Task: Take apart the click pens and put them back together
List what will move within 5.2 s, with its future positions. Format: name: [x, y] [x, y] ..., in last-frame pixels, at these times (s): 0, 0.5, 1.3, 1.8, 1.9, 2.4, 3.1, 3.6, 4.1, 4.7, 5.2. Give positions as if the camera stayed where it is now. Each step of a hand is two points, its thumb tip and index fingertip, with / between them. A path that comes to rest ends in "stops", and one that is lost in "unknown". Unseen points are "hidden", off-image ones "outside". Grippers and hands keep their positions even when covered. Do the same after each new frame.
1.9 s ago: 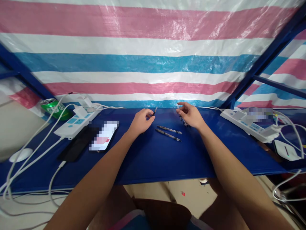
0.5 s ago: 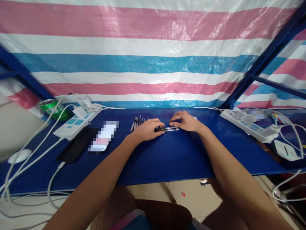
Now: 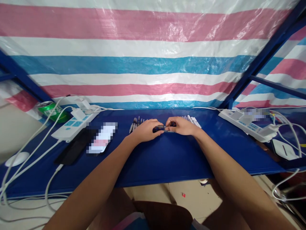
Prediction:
black click pen: [164, 128] [163, 121] [163, 119] [161, 119] [159, 118] [157, 117] [151, 117] [149, 121] hidden hidden hidden
black click pen: [167, 131] [167, 131] [167, 131] [167, 131] [167, 131] [167, 131] [167, 131] [167, 131] [166, 126] [162, 122] [162, 121]
translucent pen barrel: hidden hidden hidden hidden [171, 116] [172, 113] [177, 116] [180, 119] hidden hidden hidden
left hand: [163, 132]/[165, 127] [161, 123]/[164, 123] [159, 121]/[163, 121] [158, 120]/[161, 121] [157, 120]/[159, 120] [156, 119]/[158, 117] [155, 121]/[156, 110] [154, 122]/[152, 121] [162, 127]/[165, 126] [161, 124]/[164, 123] [161, 123]/[163, 122]
right hand: [166, 130]/[166, 129] [166, 123]/[166, 122] [168, 118]/[169, 120] [169, 119]/[169, 118] [170, 119]/[170, 116] [172, 116]/[171, 113] [175, 117]/[174, 114] [177, 118]/[178, 116] [172, 117]/[171, 120] [166, 122]/[167, 126] [166, 121]/[168, 121]

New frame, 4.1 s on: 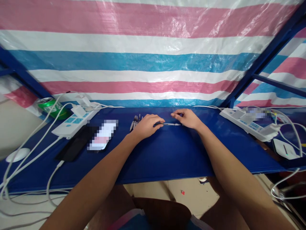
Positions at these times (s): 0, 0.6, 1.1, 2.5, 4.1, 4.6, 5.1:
black click pen: [167, 124] [162, 120] [163, 119] [155, 115] [151, 118] [149, 125] [149, 125]
translucent pen barrel: hidden hidden hidden [176, 111] [178, 117] [177, 121] [177, 121]
left hand: [162, 125]/[165, 124] [162, 122]/[164, 121] [161, 121]/[164, 120] [156, 116]/[157, 115] [155, 122]/[155, 109] [140, 111]/[137, 106] [134, 122]/[130, 117]
right hand: [172, 115]/[172, 118] [167, 120]/[167, 124] [167, 119]/[168, 120] [174, 112]/[175, 111] [176, 117]/[175, 114] [188, 112]/[188, 110] [193, 117]/[194, 115]

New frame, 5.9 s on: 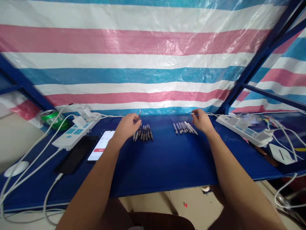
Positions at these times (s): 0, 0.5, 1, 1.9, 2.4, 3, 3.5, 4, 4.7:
white click pen: [194, 115] [174, 124] [165, 129] [162, 129] [162, 127] [161, 127] [162, 127] [164, 127] [163, 125]
gray pen tip section with refill: [139, 117] [159, 125] [158, 129] hidden hidden hidden hidden hidden hidden
left hand: [141, 121]/[140, 121] [156, 126]/[162, 125] [161, 129]/[164, 125] [160, 126]/[162, 123] [161, 129]/[161, 120] [161, 127]/[162, 123] [161, 128]/[162, 124] [159, 126]/[161, 125] [142, 121]/[139, 121]
right hand: [191, 115]/[191, 113] [170, 127]/[171, 123] [165, 131]/[165, 129] [162, 132]/[163, 130] [164, 128]/[166, 127] [165, 127]/[167, 127] [165, 127]/[167, 126] [166, 126]/[167, 125] [170, 125]/[167, 124]

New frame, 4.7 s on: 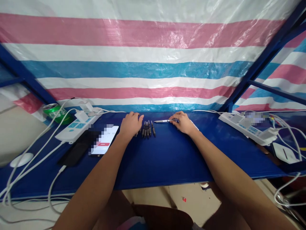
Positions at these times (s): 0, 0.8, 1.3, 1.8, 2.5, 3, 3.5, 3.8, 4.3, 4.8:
white click pen: hidden hidden hidden [198, 122] [178, 117] [167, 125] [166, 126] [166, 124] stops
gray pen tip section with refill: hidden [137, 118] [147, 114] [152, 115] [158, 119] [158, 125] hidden hidden hidden hidden
left hand: [143, 117]/[141, 117] [139, 121]/[137, 120] [147, 117]/[149, 115] [149, 117]/[153, 115] [158, 121]/[160, 117] [162, 125]/[162, 120] [162, 125]/[161, 121] [160, 121]/[160, 122] [160, 123]/[160, 117] [160, 123]/[160, 119]
right hand: [171, 122]/[169, 120] [177, 121]/[180, 116] [187, 118]/[190, 113] [198, 120]/[200, 119] [177, 118]/[175, 116] [166, 127]/[162, 126] [165, 128]/[163, 123] [166, 127]/[165, 122] stops

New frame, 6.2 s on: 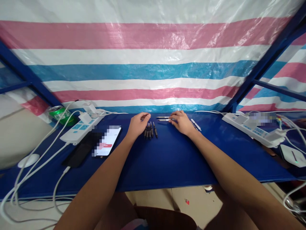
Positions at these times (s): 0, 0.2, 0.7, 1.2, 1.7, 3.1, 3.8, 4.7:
white click pen: [196, 125] [196, 125] hidden hidden hidden [190, 114] [170, 123] [167, 126]
gray pen tip section with refill: hidden hidden hidden hidden [137, 132] [153, 119] [158, 123] hidden
left hand: [150, 116]/[151, 115] [150, 116]/[150, 116] [146, 118]/[143, 117] [145, 119]/[142, 118] [141, 123]/[136, 121] [156, 121]/[159, 120] [159, 125]/[162, 123] [163, 125]/[162, 121]
right hand: [170, 121]/[168, 120] [169, 121]/[167, 119] [174, 121]/[175, 117] [176, 120]/[176, 119] [176, 120]/[177, 119] [189, 117]/[188, 115] [172, 126]/[167, 123] [168, 129]/[164, 126]

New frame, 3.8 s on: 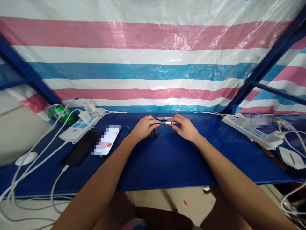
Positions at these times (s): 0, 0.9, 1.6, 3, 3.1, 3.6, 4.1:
left hand: [159, 125]/[163, 123] [163, 125]/[163, 121] [161, 124]/[162, 121] [156, 117]/[158, 115] [151, 112]/[154, 112] [141, 118]/[136, 117] [137, 129]/[135, 124]
right hand: [172, 126]/[167, 123] [168, 129]/[165, 126] [169, 126]/[166, 125] [170, 125]/[168, 124] [170, 123]/[168, 122] [176, 119]/[176, 117] [175, 123]/[175, 122]

